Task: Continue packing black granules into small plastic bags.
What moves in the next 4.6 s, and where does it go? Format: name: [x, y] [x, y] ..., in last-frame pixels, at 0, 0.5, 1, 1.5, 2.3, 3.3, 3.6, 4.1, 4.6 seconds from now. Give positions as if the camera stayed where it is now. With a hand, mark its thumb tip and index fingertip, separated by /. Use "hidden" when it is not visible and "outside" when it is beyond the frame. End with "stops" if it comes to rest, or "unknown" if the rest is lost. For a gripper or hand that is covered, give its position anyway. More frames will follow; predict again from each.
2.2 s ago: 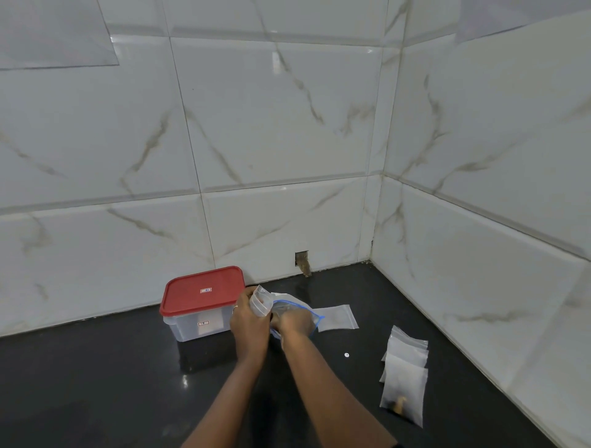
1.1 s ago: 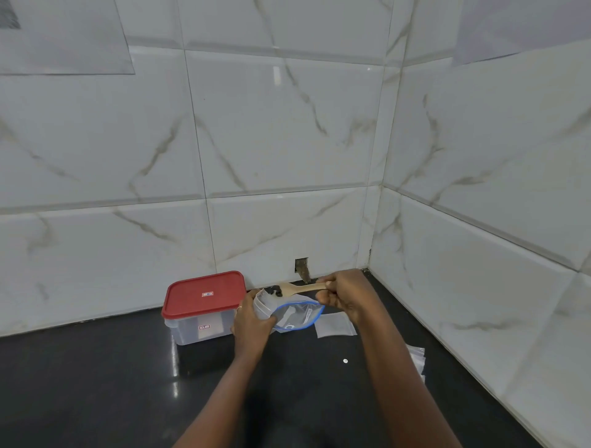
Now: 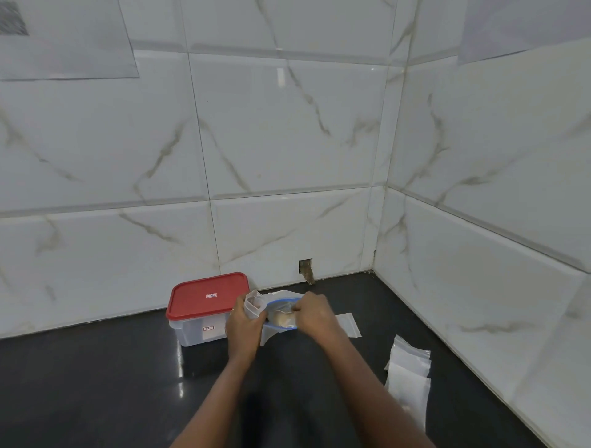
large clear bag with blue zipper: [282, 312] [293, 300] [303, 312] [297, 316] [297, 313] [297, 315] [299, 318] [302, 314] [306, 320]
small wooden spoon: [286, 319] hidden hidden hidden [291, 324] hidden hidden [301, 331] [324, 328]
small clear plastic bag: [255, 305] [262, 309] [264, 308] [262, 313] [272, 311] [268, 319] [275, 326] [281, 316] [278, 311]
left hand: [266, 308]/[256, 296] [264, 317]/[262, 298] [267, 308]/[264, 296] [265, 312]/[262, 302] [276, 311]/[271, 299] [273, 316]/[269, 304] [275, 321]/[273, 311] [284, 317]/[275, 304] [286, 314]/[273, 302]
right hand: [305, 311]/[296, 308] [287, 310]/[289, 307] [279, 329]/[279, 330] [270, 336]/[274, 332] [302, 323]/[299, 327] [280, 325]/[276, 324] [275, 327]/[276, 334] [316, 333]/[304, 326] [359, 328]/[350, 328]

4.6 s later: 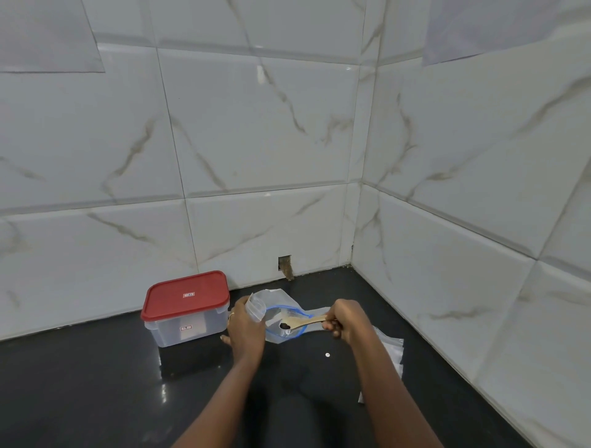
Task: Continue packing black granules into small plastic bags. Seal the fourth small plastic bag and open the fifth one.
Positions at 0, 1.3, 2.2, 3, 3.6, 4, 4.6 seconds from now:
large clear bag with blue zipper: [280, 313] [278, 322] [259, 341] stops
small wooden spoon: [301, 321] [292, 337] [277, 369] [273, 362] [271, 358] stops
small clear plastic bag: [256, 308] [249, 320] [237, 351] [316, 337] [324, 338] [323, 341] [346, 355]
left hand: [264, 309]/[251, 298] [262, 325]/[243, 310] [263, 352]/[224, 328] [300, 319]/[305, 320] [307, 319]/[309, 316] [309, 320]/[314, 322] [340, 333]/[340, 335]
right hand: [335, 320]/[326, 320] [317, 315]/[316, 322] [293, 353]/[290, 361] [328, 325]/[326, 320] [337, 325]/[337, 322] [329, 327]/[327, 324] [345, 337]/[345, 337]

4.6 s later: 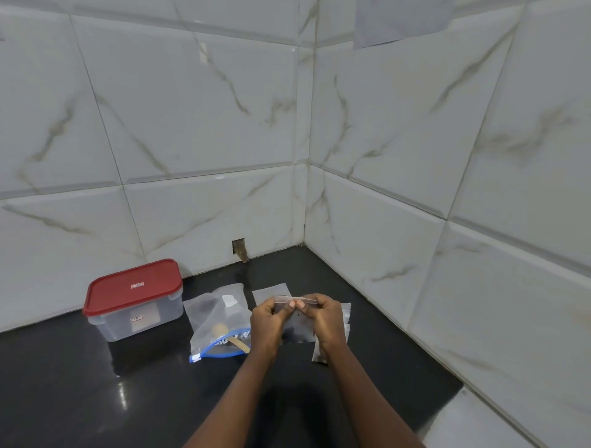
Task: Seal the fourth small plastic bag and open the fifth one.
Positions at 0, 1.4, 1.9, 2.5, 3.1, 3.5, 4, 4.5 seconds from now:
small clear plastic bag: [297, 320] [333, 353] stops
small clear plastic bag: [272, 293] [274, 279] [267, 274] [265, 266] [264, 297] [255, 310] [259, 300] [252, 308]
left hand: [291, 302]/[291, 303] [279, 294]/[272, 285] [275, 300]/[270, 296] [267, 268]/[270, 279] [252, 293]/[254, 306] [258, 294]/[248, 302] [274, 308]/[272, 284] [276, 321]/[264, 297]
right hand: [296, 304]/[296, 304] [297, 298]/[295, 298] [285, 293]/[291, 290] [272, 279]/[268, 281] [271, 291]/[266, 291] [266, 299]/[262, 292] [267, 301]/[264, 288] [261, 303]/[257, 297]

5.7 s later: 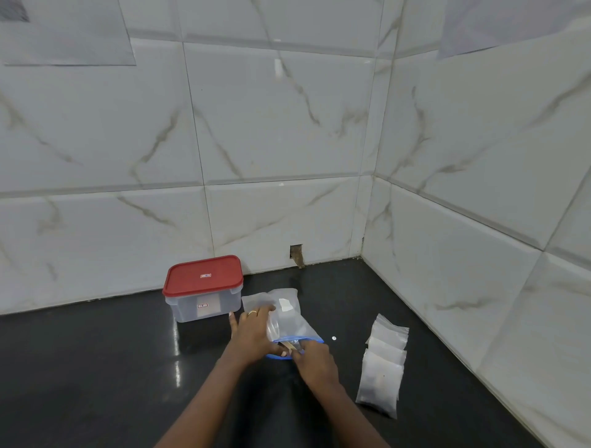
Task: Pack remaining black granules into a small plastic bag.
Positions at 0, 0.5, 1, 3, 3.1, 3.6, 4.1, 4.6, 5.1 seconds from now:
large clear bag with blue zipper: [287, 321] [277, 298] [282, 300] [301, 309] [303, 310] [289, 304] [288, 298] [297, 299] [303, 299]
small wooden spoon: [289, 346] [266, 310] [268, 303] hidden hidden hidden [291, 301] [312, 305] [298, 276]
small clear plastic bag: [272, 321] [250, 282] [254, 286] [264, 289] [268, 290] [258, 290] [261, 289] [270, 293] [273, 287]
left hand: [289, 346]/[274, 306] [258, 288]/[256, 274] [262, 293]/[261, 280] [273, 297]/[270, 285] [277, 299]/[273, 285] [265, 295]/[260, 284] [273, 295]/[259, 279] [284, 301]/[269, 281] [292, 295]/[270, 273]
right hand: [291, 347]/[297, 346] [277, 308]/[279, 298] [276, 306]/[272, 311] [280, 310]/[276, 312] [282, 313]/[279, 314] [283, 313]/[275, 307] [319, 305]/[316, 306] [340, 299]/[330, 304] [328, 268]/[317, 271]

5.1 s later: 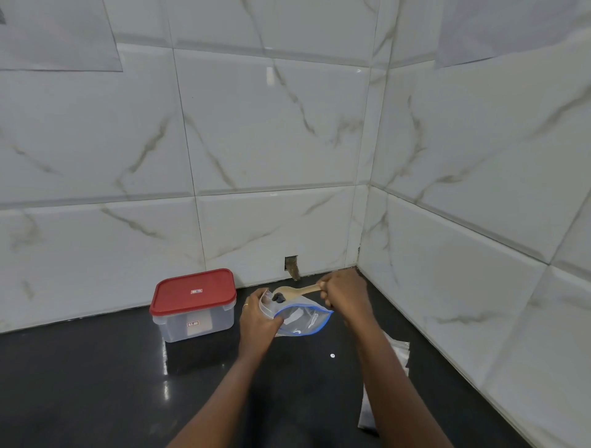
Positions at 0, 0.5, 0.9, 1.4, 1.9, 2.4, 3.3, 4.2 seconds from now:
large clear bag with blue zipper: [301, 317] [287, 311] [291, 310] [282, 304] [285, 306] [278, 304] [275, 303] [285, 306]
small wooden spoon: [295, 292] [276, 289] [285, 283] [283, 308] [281, 309] [272, 311] hidden [303, 315]
small clear plastic bag: [269, 304] [263, 299] [259, 297] [254, 302] [253, 302] [248, 300] [244, 300] [254, 302]
left hand: [288, 312]/[265, 288] [281, 306]/[263, 286] [276, 303]/[260, 287] [268, 306]/[258, 293] [268, 307]/[259, 294] [263, 303]/[253, 291] [259, 302]/[248, 293] [270, 307]/[251, 290]
right hand: [327, 284]/[315, 286] [299, 288]/[297, 293] [314, 278]/[303, 276] [297, 313]/[292, 307] [293, 316]/[281, 310] [286, 307]/[282, 308] [274, 307]/[267, 307] [328, 316]/[324, 317]

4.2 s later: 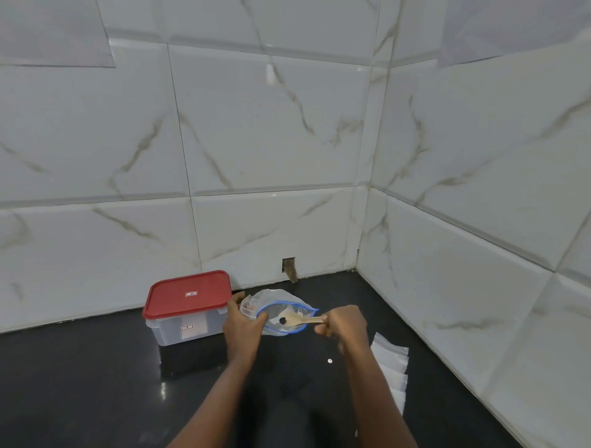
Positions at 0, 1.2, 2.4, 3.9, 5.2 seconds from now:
large clear bag with blue zipper: [282, 310] [274, 309] [267, 314] [272, 319] [259, 329]
small wooden spoon: [300, 320] [283, 313] [256, 320] [269, 325] hidden
small clear plastic bag: [249, 307] [246, 306] [232, 311] [237, 321] [231, 337]
left hand: [266, 312]/[247, 294] [259, 311]/[249, 297] [249, 313]/[236, 301] [253, 321]/[239, 310] [247, 339]/[234, 324]
right hand: [325, 322]/[322, 322] [309, 314]/[299, 308] [267, 315]/[270, 313] [284, 328]/[285, 324] [252, 334]/[250, 336]

